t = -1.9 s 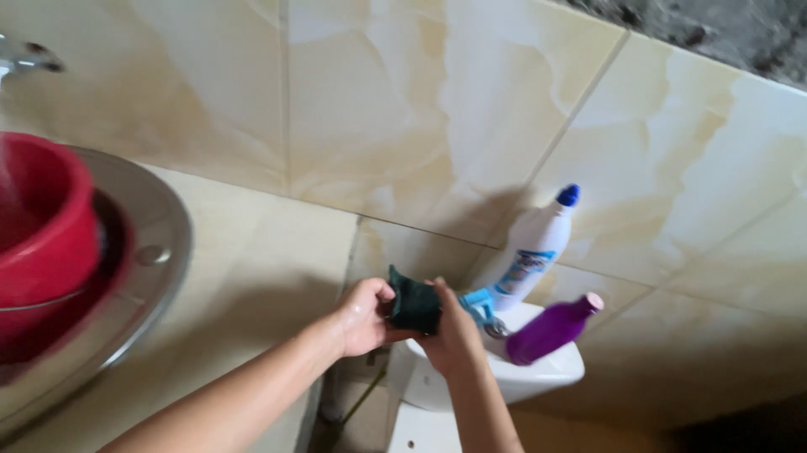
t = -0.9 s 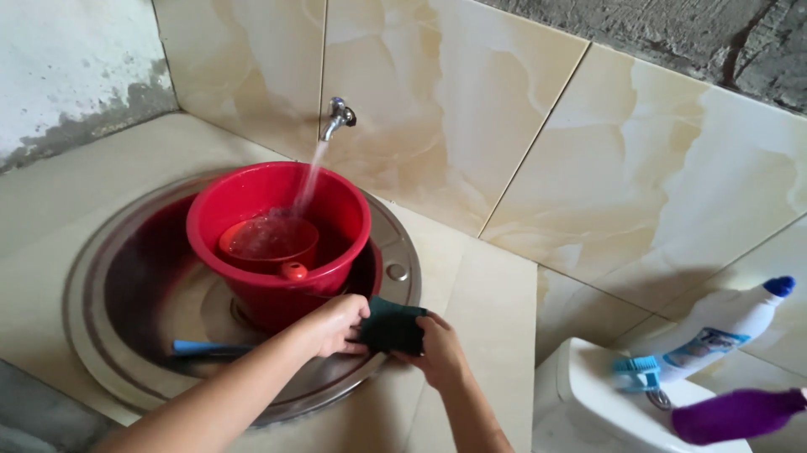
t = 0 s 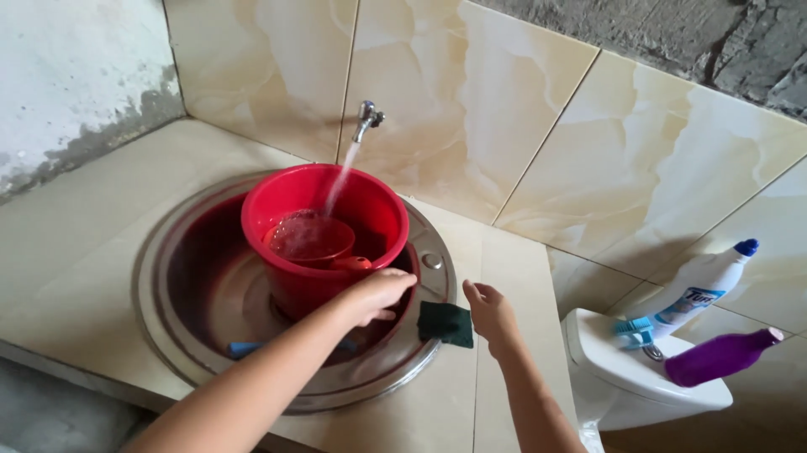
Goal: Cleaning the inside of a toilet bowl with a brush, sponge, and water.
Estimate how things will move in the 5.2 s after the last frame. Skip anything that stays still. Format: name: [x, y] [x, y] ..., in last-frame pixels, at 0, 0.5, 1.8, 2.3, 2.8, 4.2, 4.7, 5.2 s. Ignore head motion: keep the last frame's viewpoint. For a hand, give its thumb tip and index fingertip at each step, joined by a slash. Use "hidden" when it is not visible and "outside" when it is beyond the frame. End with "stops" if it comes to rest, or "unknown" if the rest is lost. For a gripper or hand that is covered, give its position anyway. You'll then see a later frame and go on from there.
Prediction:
chrome faucet handle: [372, 113] [372, 113] [372, 113] [372, 113] [372, 113] [358, 123] stops
left hand: [413, 278]/[416, 284] [352, 212]/[357, 214] [338, 192]/[344, 201] [339, 177]/[345, 185] [334, 177]/[340, 169] [362, 130]/[357, 123] [367, 138]/[355, 126] [330, 197]/[334, 186]
right hand: [465, 283]/[471, 287] [406, 215]/[402, 221] [353, 198]/[345, 198] [364, 186]/[354, 184] [352, 175]/[356, 174] [375, 133]/[370, 132] [379, 138]/[373, 142] [344, 191]/[350, 184]

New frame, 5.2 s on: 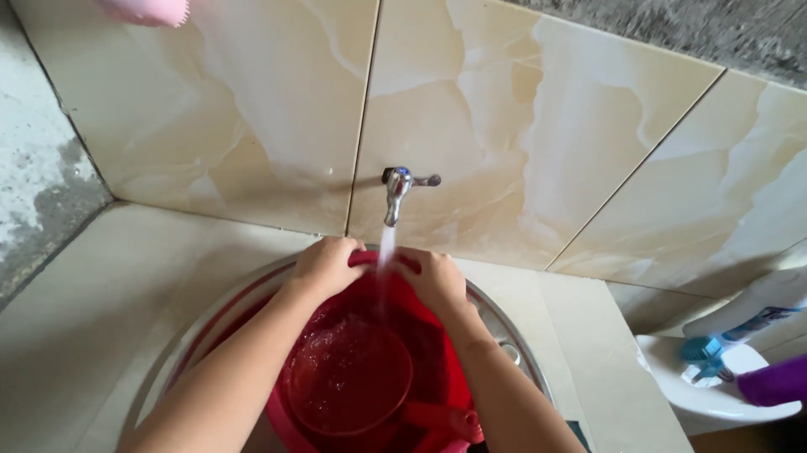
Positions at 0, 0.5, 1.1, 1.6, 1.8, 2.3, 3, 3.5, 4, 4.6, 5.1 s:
red plastic bucket: [375, 359] [370, 357] [373, 355] [376, 359] [377, 358] [374, 350] [371, 336] [363, 348] stops
left hand: [368, 275]/[367, 255] [369, 261]/[365, 251] [369, 261]/[367, 250] [373, 261]/[371, 249] [374, 260]/[373, 247] [375, 257]/[377, 243] [374, 253]/[375, 240] [374, 256]/[377, 246] [383, 248]/[392, 238] [354, 350]/[359, 342] [334, 323]/[344, 313]
right hand: [392, 268]/[394, 252] [398, 260]/[400, 248] [397, 258]/[400, 245] [400, 259]/[402, 244] [401, 257]/[403, 242] [397, 256]/[401, 241] [396, 255]/[401, 241] [421, 256]/[421, 228] [398, 245]/[394, 234] [394, 378]/[413, 371] [406, 336]/[385, 304]

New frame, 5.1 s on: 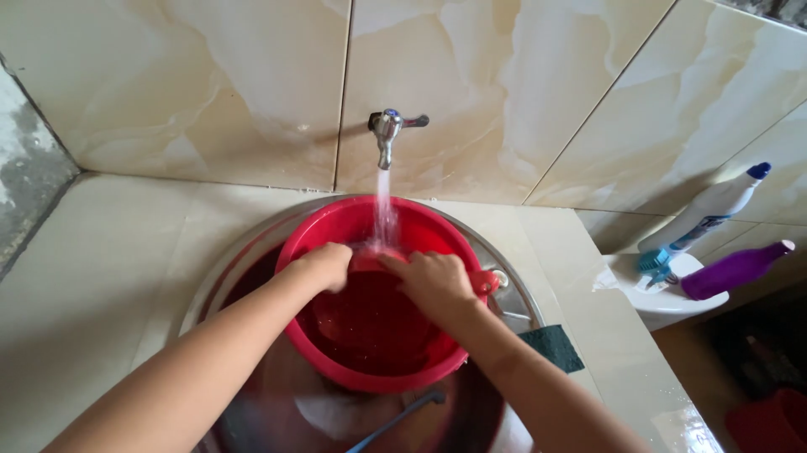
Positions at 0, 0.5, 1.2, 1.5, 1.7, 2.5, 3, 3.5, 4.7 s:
red plastic bucket: [381, 293] [381, 293] [381, 293] [381, 293] [381, 293] [380, 292] [381, 281] [375, 282] [710, 357]
chrome faucet handle: [414, 122] [414, 122] [414, 122] [403, 123] [401, 123] [384, 108] stops
left hand: [333, 283]/[340, 272] [341, 258]/[356, 248] [353, 193]/[346, 179] [354, 199]/[348, 184] [362, 186]/[358, 178] [351, 219]/[332, 193] [309, 253]/[288, 214] [286, 269]/[276, 256] [527, 200]/[529, 210]
right hand: [408, 281]/[384, 256] [415, 295]/[396, 252] [433, 153]/[421, 118] [430, 141]/[412, 107] [429, 147]/[405, 114] [435, 209]/[433, 173] [453, 254]/[464, 235] [454, 252]/[450, 266] outside/[748, 284]

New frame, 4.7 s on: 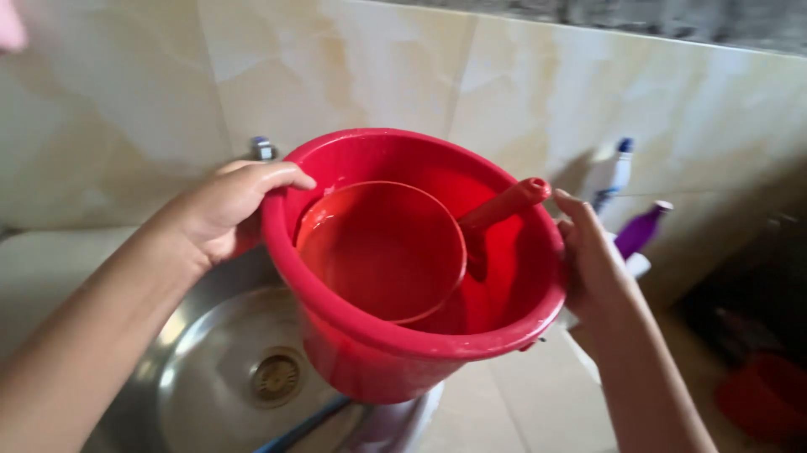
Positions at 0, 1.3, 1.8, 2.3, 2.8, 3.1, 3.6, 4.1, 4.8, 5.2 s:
red plastic bucket: [411, 258] [716, 345] [627, 322] [560, 335] [533, 336] [526, 340] [524, 334] [548, 322] stops
purple bottle: [639, 232] [639, 232] [639, 232] [639, 232] [639, 232] [639, 232] [639, 232] [639, 232] [630, 206] [631, 206]
left hand: [304, 178]/[314, 186] [651, 289]/[649, 300] [561, 283]/[566, 305] [513, 320]/[499, 342] [496, 325]/[479, 357] [480, 346]/[479, 353] [507, 334]/[493, 349] [582, 249]/[558, 240] [633, 210]/[615, 201] [637, 195]/[613, 189]
right hand: [564, 198]/[524, 226] outside/[804, 360] [695, 300]/[679, 320] [597, 304]/[592, 313] [559, 311]/[557, 317] [549, 311]/[545, 315] [542, 313]/[543, 314] [590, 226]/[582, 236] [610, 233]/[589, 247] [624, 205]/[593, 212]

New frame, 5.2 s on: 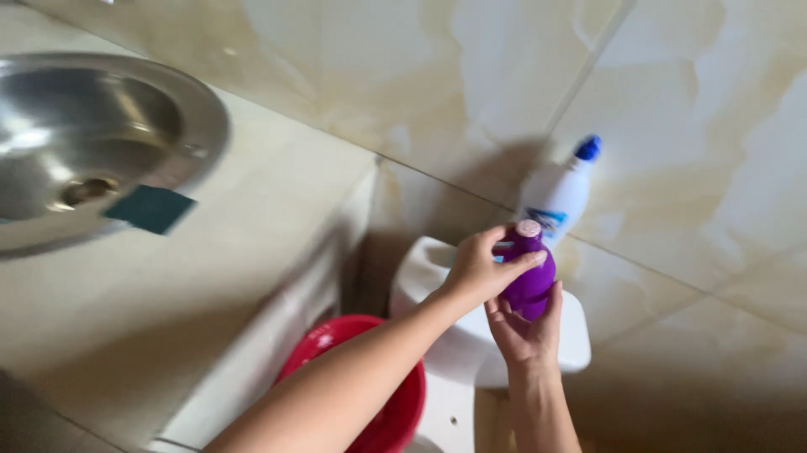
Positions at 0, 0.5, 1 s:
dark green scouring pad: [150, 208] [150, 208] [176, 211]
purple bottle: [528, 273] [364, 208] [236, 183]
left hand: [541, 257]/[522, 233] [246, 218]/[234, 181] [147, 219]/[139, 209]
right hand: [561, 282]/[516, 271] [343, 189]/[328, 202] [163, 153]/[168, 168]

